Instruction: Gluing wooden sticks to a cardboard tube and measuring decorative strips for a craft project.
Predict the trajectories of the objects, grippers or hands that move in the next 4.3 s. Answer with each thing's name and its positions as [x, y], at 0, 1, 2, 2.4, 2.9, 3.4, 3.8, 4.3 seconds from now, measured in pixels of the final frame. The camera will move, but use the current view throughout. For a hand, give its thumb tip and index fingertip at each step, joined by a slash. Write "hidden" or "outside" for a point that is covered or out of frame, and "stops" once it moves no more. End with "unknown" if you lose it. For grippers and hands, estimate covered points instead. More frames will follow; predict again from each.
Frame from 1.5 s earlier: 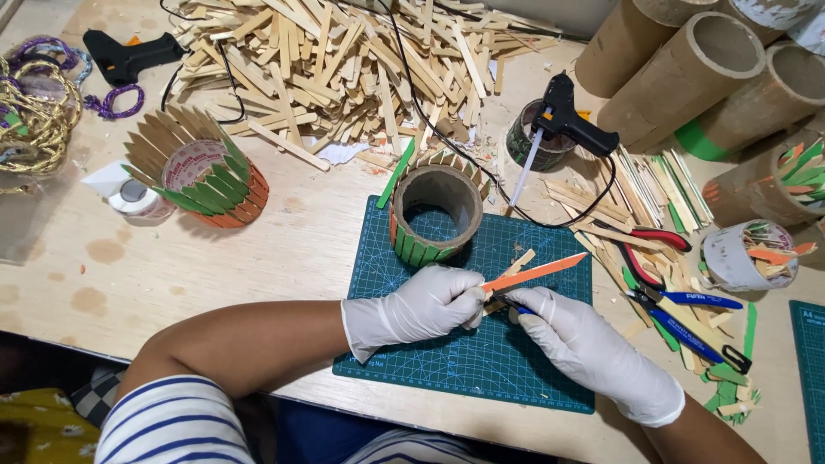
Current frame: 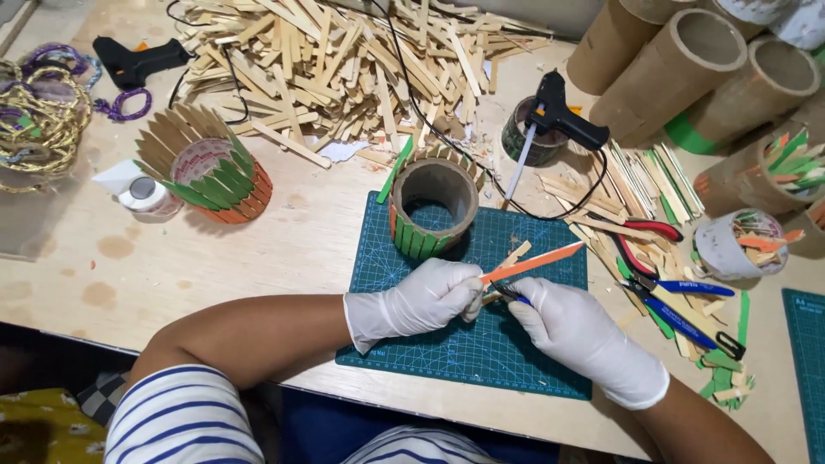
orange wooden stick: [530, 263] [530, 263] [530, 260] [530, 257] [537, 280] [534, 271] [494, 291] [491, 277]
small blue-handled cutters: [511, 295] [508, 295] [512, 295] [514, 293] [521, 312] [561, 304] [527, 310] [516, 302]
left hand: [483, 280]/[465, 313] [479, 282]/[470, 311] [478, 283]/[473, 312] [480, 280]/[474, 309] [477, 298]/[472, 327] [482, 297]/[477, 328] [494, 313]/[503, 325] [492, 296]/[494, 320]
right hand: [511, 301]/[514, 300] [524, 309]/[499, 293] [517, 311]/[504, 288] [514, 307]/[510, 289] [516, 328]/[512, 310] [583, 310]/[528, 280] [549, 318]/[497, 292] [523, 315]/[501, 281]

